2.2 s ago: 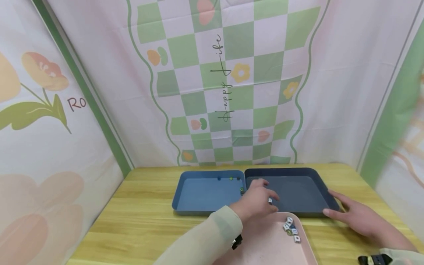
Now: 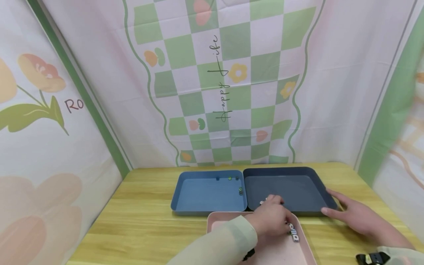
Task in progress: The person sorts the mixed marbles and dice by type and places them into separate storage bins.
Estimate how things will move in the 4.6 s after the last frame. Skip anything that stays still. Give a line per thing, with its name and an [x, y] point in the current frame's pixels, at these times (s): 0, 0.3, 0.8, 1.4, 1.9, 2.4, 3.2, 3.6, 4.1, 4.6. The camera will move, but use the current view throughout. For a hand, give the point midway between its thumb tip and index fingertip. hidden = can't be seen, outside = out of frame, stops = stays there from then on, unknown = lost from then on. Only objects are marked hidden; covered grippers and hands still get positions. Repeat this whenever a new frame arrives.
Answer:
white die: hidden hidden [290, 223] [288, 214] [269, 190] [262, 185] [258, 192] stops
left hand: [302, 226] [301, 226] [300, 224] [295, 215] [278, 192] [272, 186] [267, 180] [273, 181] [287, 198] [298, 225]

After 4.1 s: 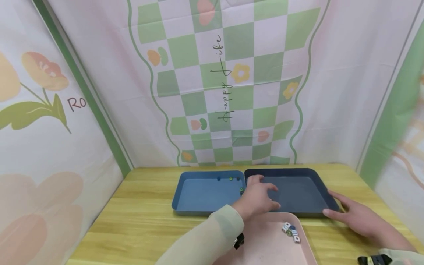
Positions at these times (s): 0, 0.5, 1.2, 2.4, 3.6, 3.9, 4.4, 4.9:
green glass marble: [290, 233] [290, 233] hidden [294, 245] hidden hidden hidden hidden
left hand: [288, 199] [299, 226] [299, 235] [300, 244] [317, 264] outside outside outside

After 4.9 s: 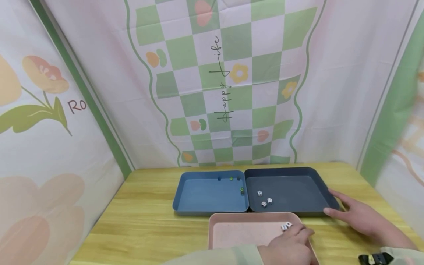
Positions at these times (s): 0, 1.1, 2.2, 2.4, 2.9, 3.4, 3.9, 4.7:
green glass marble: hidden hidden [229, 180] [222, 180] [230, 180] [239, 180] stops
left hand: outside [313, 240] [239, 184] [232, 181] [226, 178] [231, 180] [249, 183] [295, 218]

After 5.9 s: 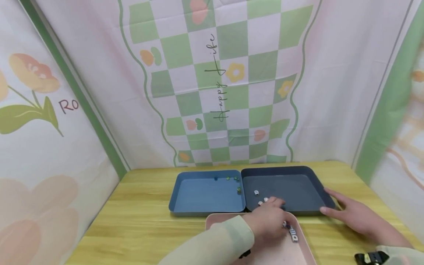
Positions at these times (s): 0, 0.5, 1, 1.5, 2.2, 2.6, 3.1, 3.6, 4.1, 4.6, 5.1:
blue glass marble: [288, 226] [287, 226] [287, 225] [287, 223] [248, 188] [231, 184] [227, 184] [224, 183] [233, 193] stops
left hand: [300, 228] [297, 231] [295, 234] [296, 223] [257, 190] [241, 185] [238, 185] [235, 184] [237, 182] [247, 185] [273, 199]

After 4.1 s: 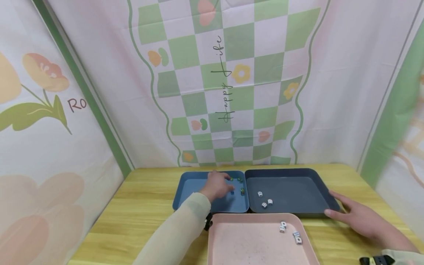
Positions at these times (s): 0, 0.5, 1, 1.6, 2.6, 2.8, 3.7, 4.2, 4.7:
white die: [282, 230] [282, 230] [282, 230] [282, 230] [278, 234] [277, 234] [266, 197] [253, 187] [259, 185]
left hand: [241, 183] [250, 186] [277, 201] [292, 228] [289, 238] [287, 239] [277, 200] [263, 189] [269, 187]

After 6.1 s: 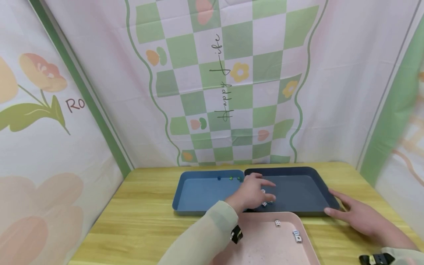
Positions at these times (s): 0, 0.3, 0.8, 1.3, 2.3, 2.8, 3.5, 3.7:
white die: [278, 223] [278, 223] [278, 223] [278, 223] [277, 231] [276, 231] [276, 198] [267, 193]
left hand: [284, 193] [291, 209] [293, 219] [289, 225] [287, 235] [287, 235] [287, 201] [278, 194]

